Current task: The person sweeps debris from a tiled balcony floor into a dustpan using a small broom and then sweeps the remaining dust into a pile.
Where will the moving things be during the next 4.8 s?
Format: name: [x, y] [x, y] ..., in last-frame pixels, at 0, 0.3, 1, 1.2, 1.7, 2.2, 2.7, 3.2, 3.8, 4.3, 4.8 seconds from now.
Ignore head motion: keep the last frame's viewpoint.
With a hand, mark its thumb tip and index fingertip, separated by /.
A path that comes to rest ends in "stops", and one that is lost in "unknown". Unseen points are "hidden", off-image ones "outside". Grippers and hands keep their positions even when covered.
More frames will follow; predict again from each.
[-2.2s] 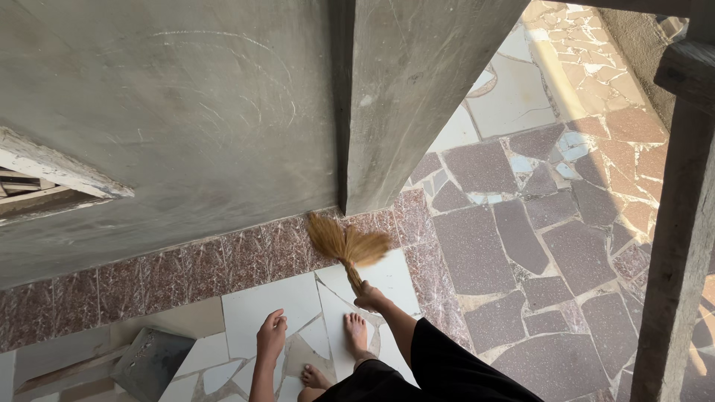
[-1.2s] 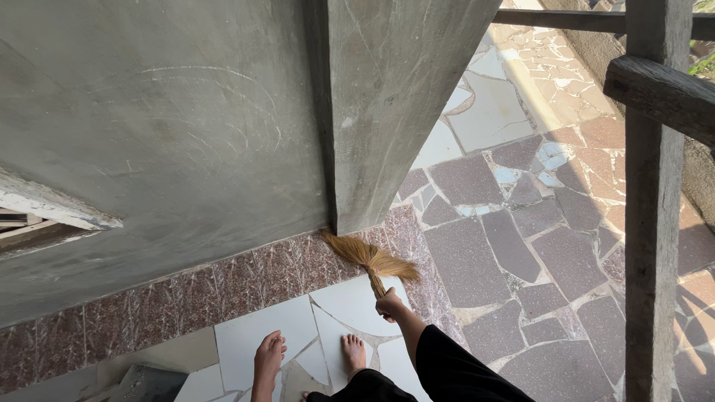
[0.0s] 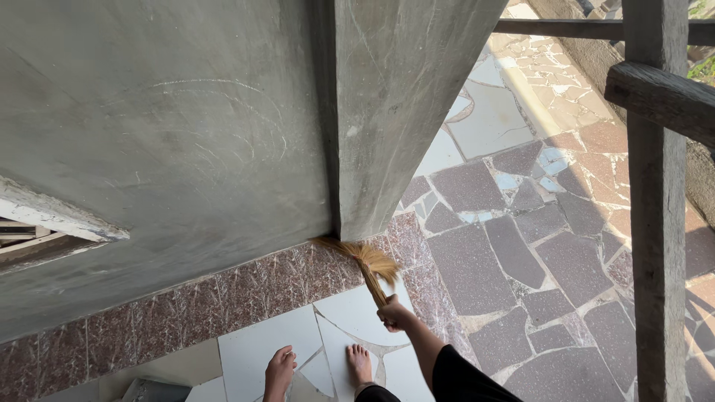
small straw broom: [364, 264] [310, 312] [367, 247] [369, 290] [310, 303] [378, 287] [316, 291] [359, 311] [359, 292] [341, 401] [371, 370]
left hand: [293, 347]/[293, 343] [290, 347]/[289, 344] [311, 312]/[308, 310] [299, 329]/[295, 327] [289, 347]/[283, 344] [285, 348]/[277, 346] [280, 326]/[277, 321] [248, 349]/[249, 342] [256, 373]/[258, 365] outside outside
right hand: [377, 317]/[384, 299] [341, 335]/[344, 334] [398, 303]/[406, 285] [373, 339]/[382, 317] [387, 325]/[390, 304] [386, 339]/[391, 335] [402, 345]/[406, 311] [347, 366]/[350, 366] outside/[399, 378] outside outside

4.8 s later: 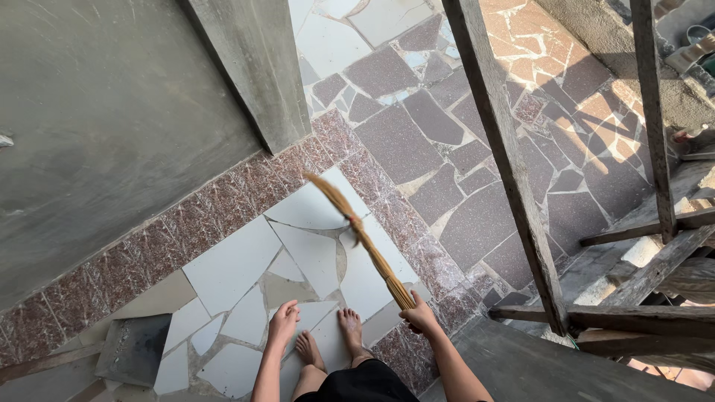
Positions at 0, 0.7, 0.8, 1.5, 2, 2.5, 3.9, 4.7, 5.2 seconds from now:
small straw broom: [356, 224] [298, 280] [297, 285] [325, 331] [355, 303] [320, 373] [258, 358] [224, 353] [297, 336]
left hand: [296, 305]/[297, 298] [246, 334]/[247, 328] [246, 331]/[247, 325] [240, 363]/[242, 354] [234, 383]/[237, 373] [206, 390]/[210, 377] [157, 374]/[169, 364] [152, 388]/[160, 378] [181, 377]/[187, 367]
right hand: [398, 314]/[407, 289] [336, 336]/[338, 330] [342, 349]/[342, 331] [323, 397]/[328, 384] outside/[384, 376] outside outside outside/[277, 401] [297, 390]/[302, 386]

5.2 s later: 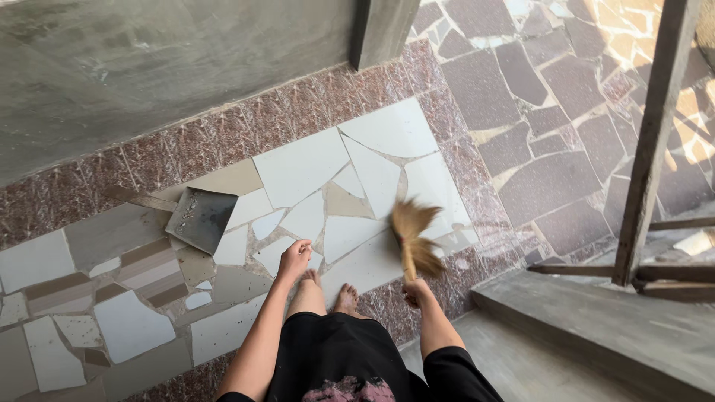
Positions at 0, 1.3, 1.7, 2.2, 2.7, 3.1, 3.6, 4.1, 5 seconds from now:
small straw broom: [407, 243] [321, 141] [357, 100] [308, 133] [323, 204] [319, 117] [350, 234] [343, 159] [315, 157]
left hand: [309, 245]/[311, 239] [278, 209]/[280, 205] [308, 231]/[308, 227] [344, 265]/[342, 261] [361, 284]/[357, 282] [383, 286]/[378, 284] [389, 300]/[384, 297] [347, 285]/[342, 280] [246, 255]/[247, 251]
right hand: [399, 289]/[403, 287] [403, 181]/[403, 163] [394, 150]/[397, 142] [413, 139]/[397, 115] [385, 169]/[367, 160] [398, 127]/[381, 112] [420, 200]/[403, 192] [404, 189]/[393, 167] [346, 222]/[350, 201]

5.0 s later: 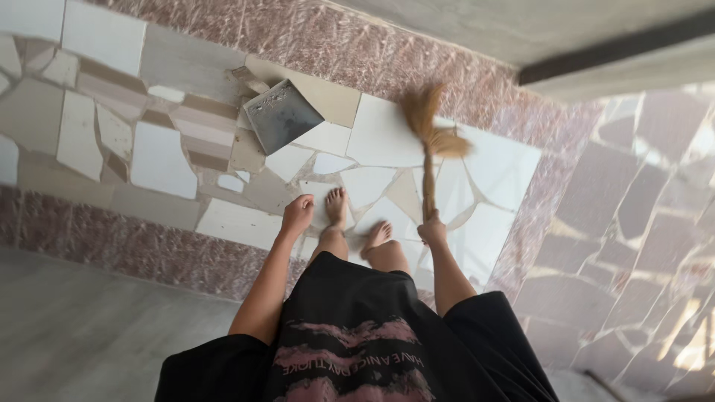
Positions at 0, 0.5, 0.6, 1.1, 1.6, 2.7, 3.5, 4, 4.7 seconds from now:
small straw broom: [429, 145] [409, 181] [430, 190] [356, 206] [348, 267] [241, 263] [272, 191] [216, 195] [288, 218]
left hand: [312, 201]/[313, 196] [332, 163]/[335, 158] [332, 165]/[335, 160] [287, 164]/[292, 161] [280, 149]/[282, 149] [247, 115]/[255, 117] [242, 89]/[251, 93] [235, 92]/[244, 96] [240, 68]/[248, 71]
right hand: [422, 225]/[435, 206] [394, 295]/[418, 278] [382, 302]/[410, 292] [309, 253]/[316, 250] [241, 299]/[268, 312] [158, 248]/[178, 257] [161, 201]/[178, 206] [165, 175]/[169, 180] [193, 235]/[203, 237]

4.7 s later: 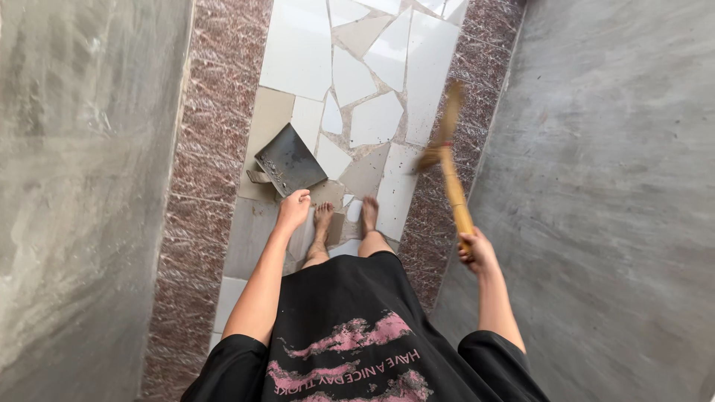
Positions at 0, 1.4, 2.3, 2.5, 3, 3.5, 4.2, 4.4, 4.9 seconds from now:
small straw broom: [446, 153] [445, 90] [344, 146] [415, 104] [374, 164] [334, 161] [321, 163] [291, 155] [365, 148]
gray metal dustpan with wooden handle: [289, 161] [289, 161] [289, 161] [289, 161] [289, 161] [289, 161] [272, 161] [271, 150] [275, 148]
left hand: [308, 195]/[308, 189] [323, 219]/[321, 212] [329, 210]/[322, 204] [319, 215]/[313, 207] [307, 244]/[300, 238] [304, 221]/[298, 214] [259, 196]/[238, 193] [261, 179]/[241, 178] [250, 178]/[246, 175]
right hand: [461, 233]/[461, 226] [477, 145]/[475, 134] [466, 174]/[454, 159] [525, 152]/[520, 135] [408, 202]/[408, 194] [455, 178]/[443, 168] [372, 209]/[372, 200] [371, 224]/[371, 209] [355, 227]/[368, 217]

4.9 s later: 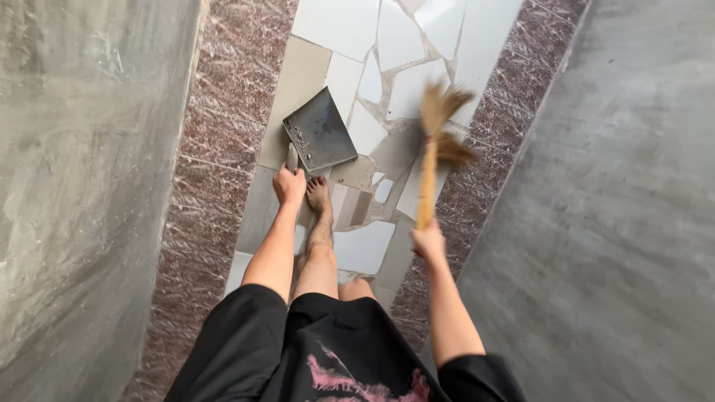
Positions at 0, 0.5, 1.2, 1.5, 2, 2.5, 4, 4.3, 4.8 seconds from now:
small straw broom: [431, 142] [421, 213] [304, 222] [237, 225] [350, 123] [268, 145] [273, 219] [417, 271] [491, 307]
gray metal dustpan with wooden handle: [318, 132] [289, 162] [239, 195] [222, 200] [230, 188] stops
left hand: [297, 168]/[291, 164] [240, 204]/[240, 214] [196, 227]/[192, 230] [196, 233]/[187, 230] [191, 255]/[167, 238] [273, 263]/[248, 234] [254, 267]/[253, 246] [306, 273]/[308, 255] [307, 288]/[307, 270]
right hand: [415, 230]/[428, 219] [437, 331]/[441, 315] [298, 302]/[310, 286] [272, 326]/[284, 301] [356, 217]/[371, 192] [324, 206]/[312, 185] [349, 295]/[352, 276] [427, 368]/[432, 349] [462, 329]/[461, 332]

